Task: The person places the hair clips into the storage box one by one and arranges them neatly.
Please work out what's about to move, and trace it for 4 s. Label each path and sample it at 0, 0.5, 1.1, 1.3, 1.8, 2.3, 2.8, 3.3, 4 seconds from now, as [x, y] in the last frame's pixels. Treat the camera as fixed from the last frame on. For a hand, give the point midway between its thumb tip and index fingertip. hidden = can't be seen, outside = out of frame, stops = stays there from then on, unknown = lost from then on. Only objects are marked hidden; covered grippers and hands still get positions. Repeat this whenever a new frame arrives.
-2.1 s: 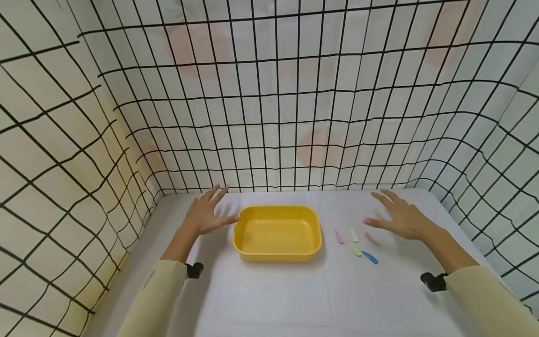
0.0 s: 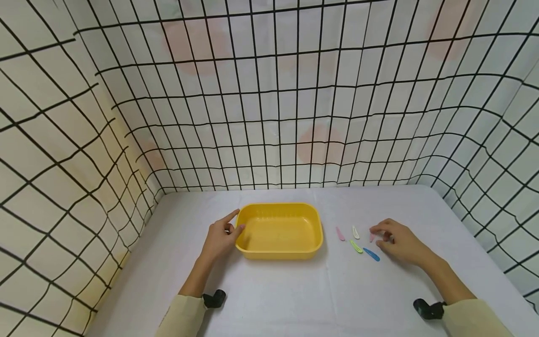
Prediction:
light pink hair clip: [372, 237] [374, 240] [371, 238] [370, 234] [367, 230] [348, 222] [330, 219] [297, 219] [269, 226]
right hand: [376, 237] [376, 239] [376, 239] [377, 238] [373, 233] [354, 225] [332, 219] [303, 221] [273, 224]

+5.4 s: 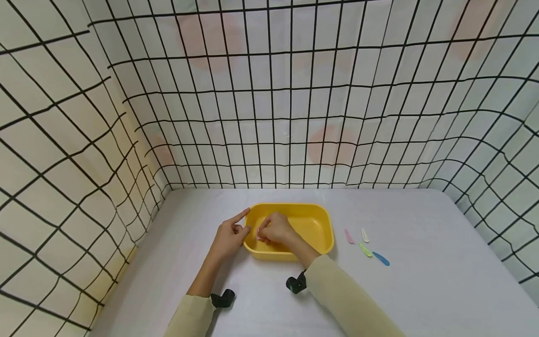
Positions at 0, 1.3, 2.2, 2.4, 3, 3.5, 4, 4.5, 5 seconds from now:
blue hair clip: [382, 258] [382, 258] [382, 258] [382, 258] [382, 258] [382, 258] [381, 256] [382, 255] [381, 247]
right hand: [263, 233] [288, 220] [346, 219] [356, 224] [380, 242] [387, 253] [384, 256] [386, 258] [383, 245]

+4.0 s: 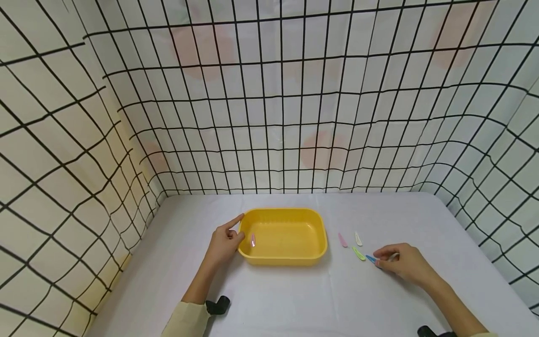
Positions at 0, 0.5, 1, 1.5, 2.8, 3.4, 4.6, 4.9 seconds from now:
blue hair clip: [373, 259] [374, 258] [373, 250] [357, 234] [294, 222] [279, 227] [263, 239] [263, 240]
right hand: [377, 259] [379, 261] [376, 248] [360, 232] [298, 222] [283, 227] [268, 240] [267, 240]

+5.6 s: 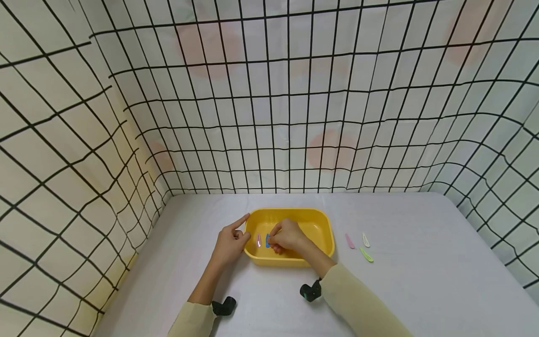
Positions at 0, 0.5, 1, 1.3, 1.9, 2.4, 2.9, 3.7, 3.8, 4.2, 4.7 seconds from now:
right hand: [272, 240] [279, 234] [295, 229] [311, 224] [341, 220] [361, 228] [366, 236] [366, 241] [367, 241] [371, 240] [372, 238]

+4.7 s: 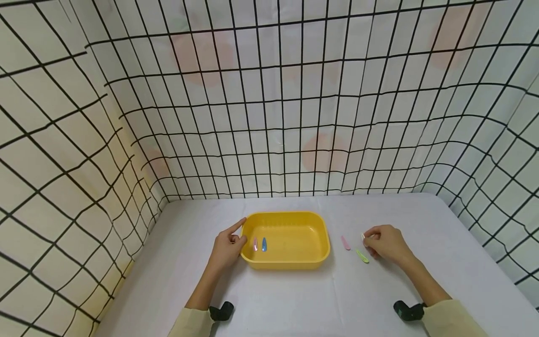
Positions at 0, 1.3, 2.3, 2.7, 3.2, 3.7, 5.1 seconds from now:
white hair clip: [364, 238] [335, 221] [296, 225] [286, 229] [276, 236] [274, 243] [273, 244]
right hand: [367, 239] [339, 220] [300, 226] [291, 229] [281, 237] [278, 242] [291, 231]

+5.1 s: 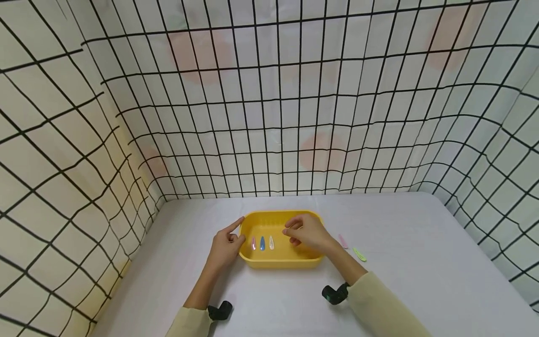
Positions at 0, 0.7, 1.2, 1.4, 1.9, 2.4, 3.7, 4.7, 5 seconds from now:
lime green hair clip: [360, 255] [360, 255] [360, 255] [360, 255] [360, 255] [359, 252] [361, 253] [360, 242] [354, 235]
right hand: [289, 230] [322, 226] [346, 231] [353, 236] [359, 247] [359, 253] [364, 256] [363, 240] [357, 234]

